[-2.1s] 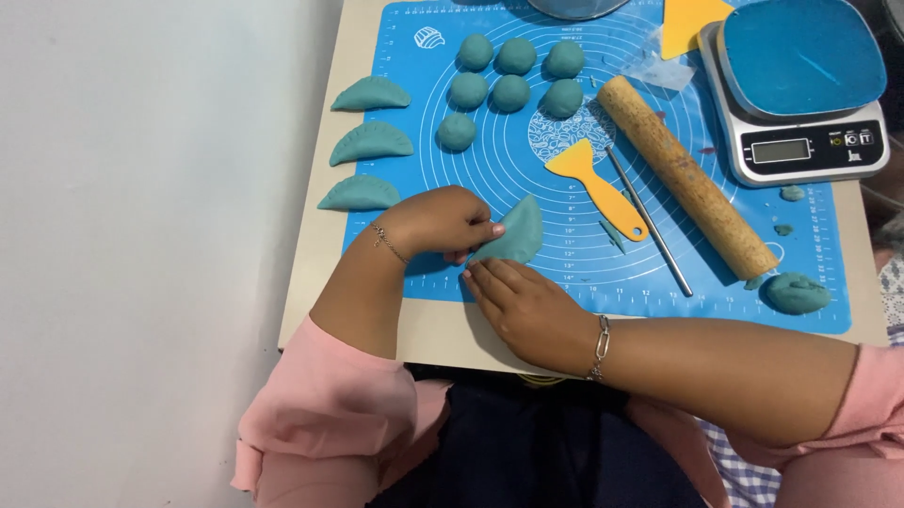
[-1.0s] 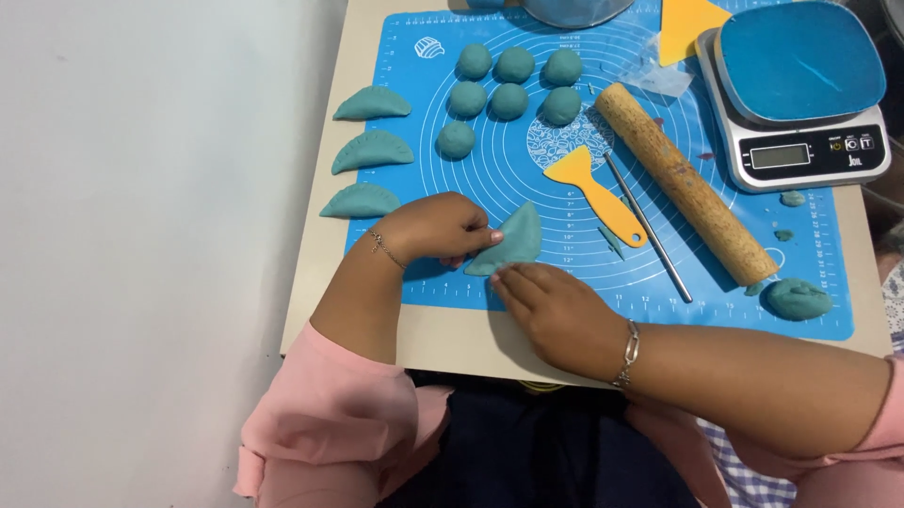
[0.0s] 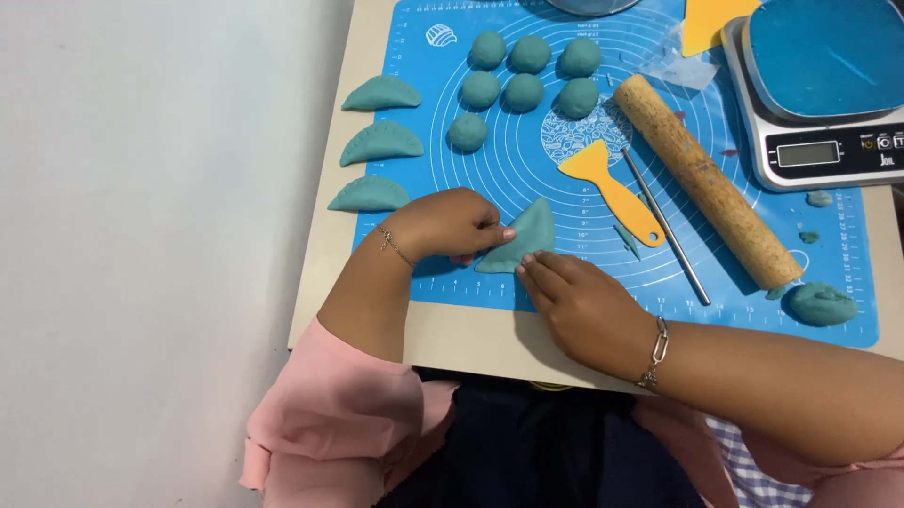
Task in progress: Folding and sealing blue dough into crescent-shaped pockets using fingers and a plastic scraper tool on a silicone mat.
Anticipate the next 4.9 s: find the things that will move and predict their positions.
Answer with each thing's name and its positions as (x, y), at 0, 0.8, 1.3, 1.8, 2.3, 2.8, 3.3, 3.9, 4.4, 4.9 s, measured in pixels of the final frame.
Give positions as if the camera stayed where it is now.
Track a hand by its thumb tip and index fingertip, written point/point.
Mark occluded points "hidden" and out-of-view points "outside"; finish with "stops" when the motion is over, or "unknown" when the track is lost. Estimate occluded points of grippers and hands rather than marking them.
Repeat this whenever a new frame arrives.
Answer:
right hand: (546, 295)/(526, 274) (554, 284)/(531, 273) (559, 277)/(534, 269) (563, 264)/(542, 259) (565, 256)/(542, 246) (568, 243)/(542, 238) (572, 232)/(541, 226) (573, 221)/(537, 203) (565, 234)/(531, 200) (562, 244)/(537, 210)

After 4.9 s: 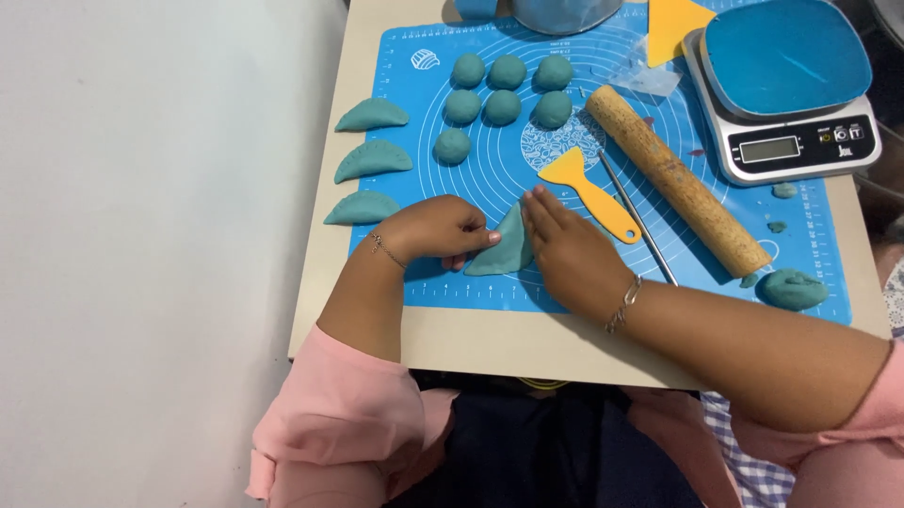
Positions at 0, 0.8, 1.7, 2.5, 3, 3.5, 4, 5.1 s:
right hand: (547, 247)/(522, 216) (539, 244)/(524, 213) (534, 232)/(512, 202) (549, 236)/(520, 207) (551, 237)/(518, 207) (540, 233)/(517, 205) (536, 231)/(517, 202) (532, 240)/(516, 201)

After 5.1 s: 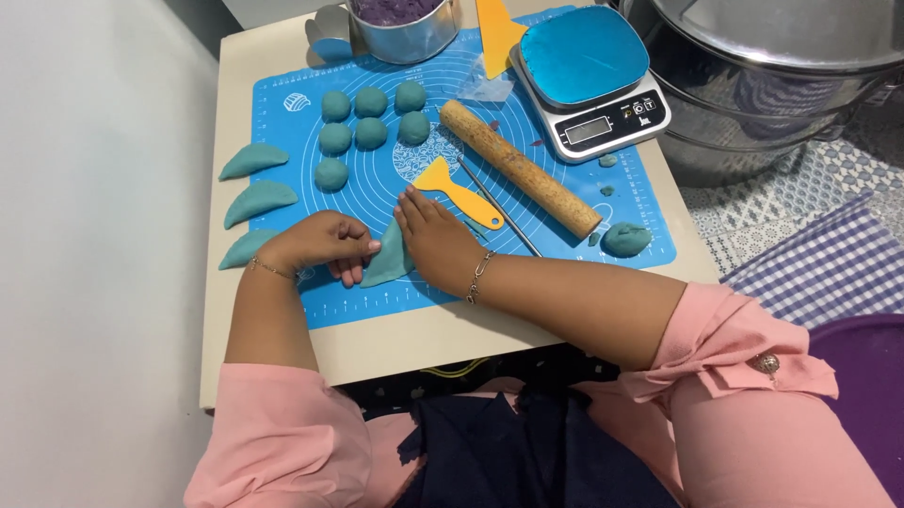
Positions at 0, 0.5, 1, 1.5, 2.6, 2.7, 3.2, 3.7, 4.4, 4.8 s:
left hand: (379, 249)/(373, 264) (377, 251)/(372, 265) (376, 251)/(372, 264) (378, 252)/(372, 265) (380, 269)/(363, 269) (378, 267)/(361, 268) (376, 268)/(360, 268) (373, 268)/(360, 267) stops
right hand: (418, 243)/(396, 211) (420, 247)/(395, 213) (424, 251)/(401, 220) (426, 261)/(404, 229) (429, 260)/(409, 235) (430, 263)/(410, 242) (428, 278)/(409, 255) (428, 285)/(407, 259) (423, 301)/(400, 274) (418, 305)/(396, 281)

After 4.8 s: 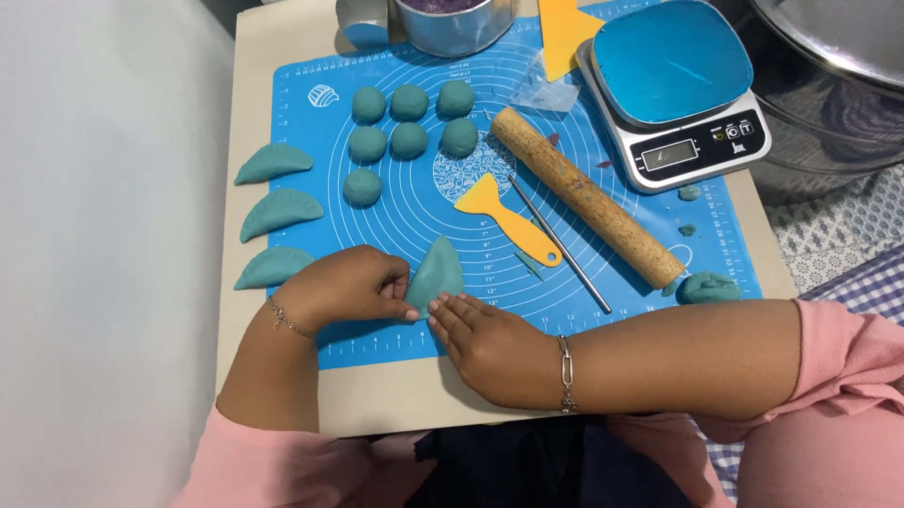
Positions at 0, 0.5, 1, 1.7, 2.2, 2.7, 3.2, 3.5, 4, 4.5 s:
left hand: (412, 314)/(397, 302) (410, 311)/(395, 303) (415, 315)/(395, 304) (424, 306)/(386, 308) (405, 319)/(376, 311) (397, 312)/(373, 312) (392, 306)/(371, 310) (391, 307)/(370, 310) (386, 302)/(370, 308) (386, 300)/(368, 309)
right hand: (460, 350)/(436, 321) (460, 343)/(440, 313) (462, 341)/(442, 310) (457, 350)/(439, 324) (448, 348)/(424, 322) (442, 350)/(426, 330) (437, 353)/(408, 331) (432, 350)/(397, 329) (440, 346)/(393, 330) (446, 339)/(403, 327)

